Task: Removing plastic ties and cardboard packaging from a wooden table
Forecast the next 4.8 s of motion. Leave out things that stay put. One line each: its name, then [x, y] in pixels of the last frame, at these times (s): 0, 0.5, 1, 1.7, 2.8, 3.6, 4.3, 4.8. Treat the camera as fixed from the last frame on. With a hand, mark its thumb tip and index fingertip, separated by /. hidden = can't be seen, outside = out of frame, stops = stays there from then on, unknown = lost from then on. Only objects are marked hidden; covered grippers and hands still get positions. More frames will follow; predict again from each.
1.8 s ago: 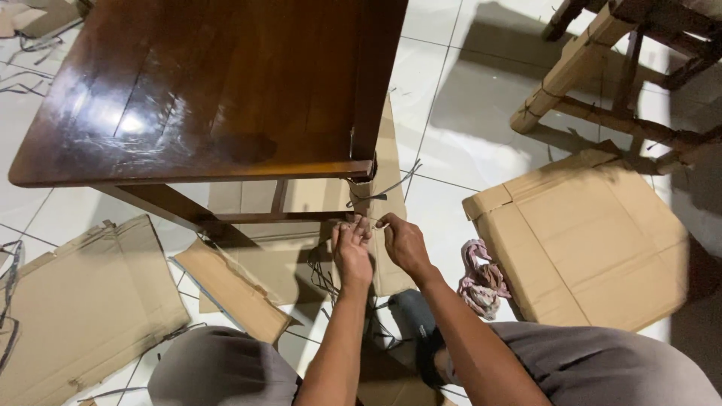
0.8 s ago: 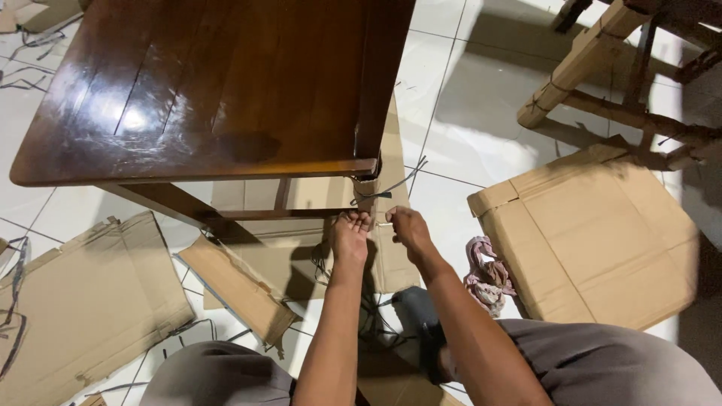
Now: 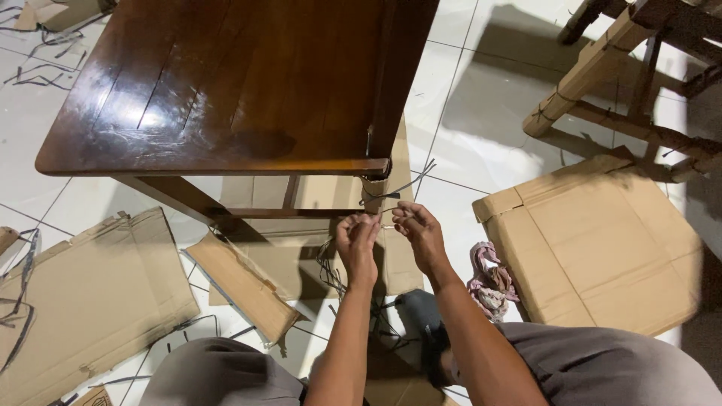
left hand: [371, 215]/[357, 217] [377, 217]/[362, 220] [377, 222]/[368, 218] [375, 230]/[369, 214] [373, 224]/[365, 218] [374, 222]/[372, 221] [371, 224]/[373, 221] [362, 221]/[365, 220]
right hand: [400, 219]/[399, 202] [390, 213]/[393, 208] [387, 229]/[385, 227] [386, 222]/[389, 225] [384, 222]/[382, 224] [382, 225]/[380, 218] [379, 222]/[382, 223] [396, 219]/[397, 222]

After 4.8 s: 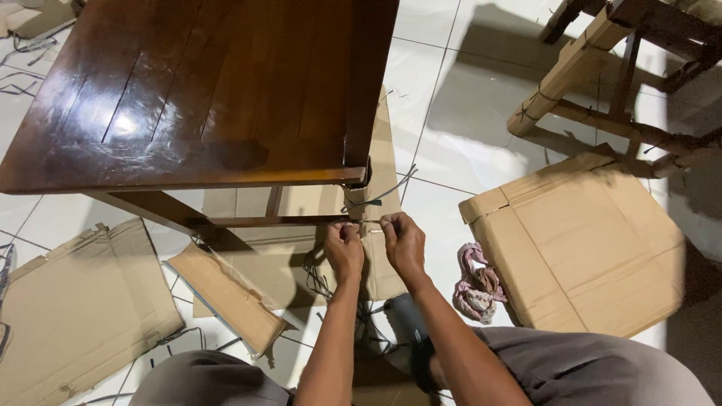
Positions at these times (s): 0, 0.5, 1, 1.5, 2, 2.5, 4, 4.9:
left hand: [350, 225]/[352, 224] [346, 227]/[349, 228] [353, 234]/[350, 231] [353, 235]/[351, 230] stops
right hand: [384, 223]/[385, 226] [392, 221]/[388, 225] [384, 183]/[383, 178] [383, 176]/[383, 173] [380, 183]/[375, 175] [374, 182]/[382, 161] [378, 176]/[376, 172] [376, 172]/[381, 177]

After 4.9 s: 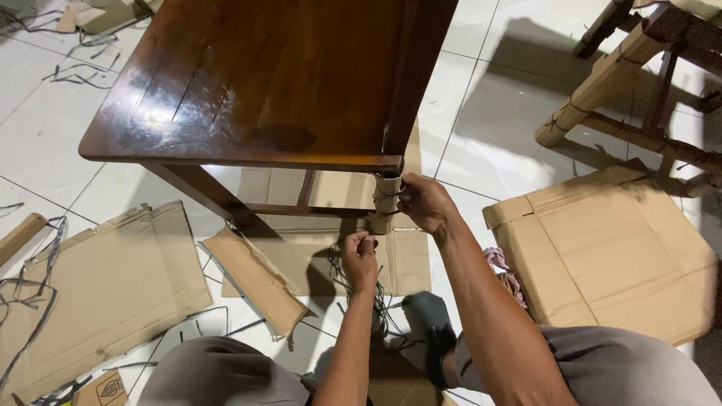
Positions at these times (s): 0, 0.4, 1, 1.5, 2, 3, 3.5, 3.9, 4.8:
black plastic tie with long ends: [394, 194] [394, 192] [394, 193] [396, 193] [396, 195] [396, 179] stops
left hand: [367, 237]/[367, 233] [367, 237]/[367, 232] [367, 238]/[366, 234] [368, 238]/[367, 233] [365, 240]/[366, 235] [353, 252]/[351, 245] [374, 298]/[376, 300] [370, 293]/[369, 297] [376, 281]/[372, 272]
right hand: [401, 175]/[405, 180] [402, 178]/[401, 178] [403, 180]/[402, 181] [408, 174]/[412, 180] [404, 176]/[411, 179] [424, 246]/[422, 249] [421, 272]/[422, 269] stops

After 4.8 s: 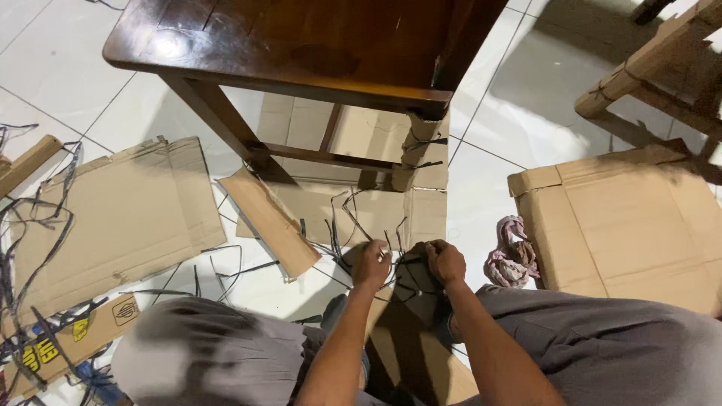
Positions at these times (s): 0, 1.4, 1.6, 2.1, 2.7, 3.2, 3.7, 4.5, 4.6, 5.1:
black plastic tie: [389, 246] [382, 225] [388, 227] [396, 223] [409, 211] [420, 216] [419, 216] [441, 227] [446, 216] [422, 195]
left hand: [388, 249]/[385, 241] [361, 212]/[345, 203] [367, 219]/[363, 208] [375, 216]/[374, 216] [374, 227]/[372, 225] [395, 264]/[391, 252] [413, 262]/[413, 255] [395, 220]/[396, 217] [398, 204]/[394, 196] [404, 193]/[399, 189]
right hand: [430, 246]/[430, 244] [411, 244]/[408, 245] [413, 243]/[413, 238] [412, 231]/[410, 235] [446, 224]/[443, 231] [454, 233]/[452, 239] [455, 234]/[453, 240] [480, 185]/[482, 191] [473, 174]/[472, 173] [424, 184]/[425, 182]

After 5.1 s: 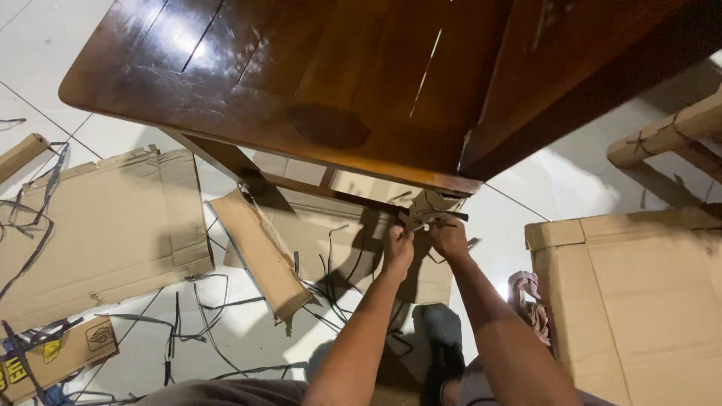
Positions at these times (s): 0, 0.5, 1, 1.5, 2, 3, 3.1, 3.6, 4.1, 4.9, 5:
black plastic tie: [426, 237] [422, 244] [409, 240] [412, 248] [403, 251] [407, 246] [408, 245] [417, 249] [422, 242] [413, 246] [409, 253]
left hand: [407, 233]/[402, 225] [401, 214]/[408, 215] [386, 246]/[384, 245] [405, 260]/[405, 259] [405, 264]/[404, 263] [402, 284]/[395, 269] [398, 281]/[395, 267] [411, 270]/[413, 264] [393, 238]/[399, 238] [399, 266]/[403, 265] [411, 266]/[412, 269]
right hand: [430, 227]/[431, 224] [423, 227]/[417, 236] [428, 251]/[427, 236] [406, 288]/[404, 273] [390, 302]/[389, 287] [400, 248]/[401, 250] [405, 249]/[403, 250] [425, 238]/[425, 238] [419, 233]/[429, 235] [428, 267]/[424, 262] [415, 281]/[412, 277]

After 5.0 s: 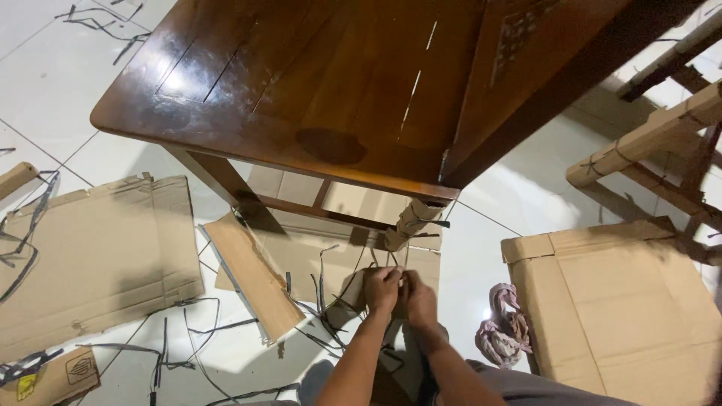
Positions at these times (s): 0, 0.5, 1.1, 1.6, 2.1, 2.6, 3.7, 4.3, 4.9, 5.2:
left hand: [400, 268]/[402, 272] [400, 277]/[402, 278] [389, 291]/[393, 286] [389, 276]/[392, 276] [387, 247]/[386, 246] [389, 262]/[390, 256] [375, 259]/[376, 261] [385, 226]/[379, 229] [379, 232]/[376, 236] [370, 248]/[370, 253]
right hand: [405, 282]/[402, 278] [398, 304]/[394, 290] [397, 268]/[401, 257] [402, 276]/[395, 263] [400, 268]/[401, 272] [402, 269]/[401, 265] [410, 283]/[403, 269] [417, 263]/[409, 261] [416, 267]/[406, 266] [423, 249]/[413, 256]

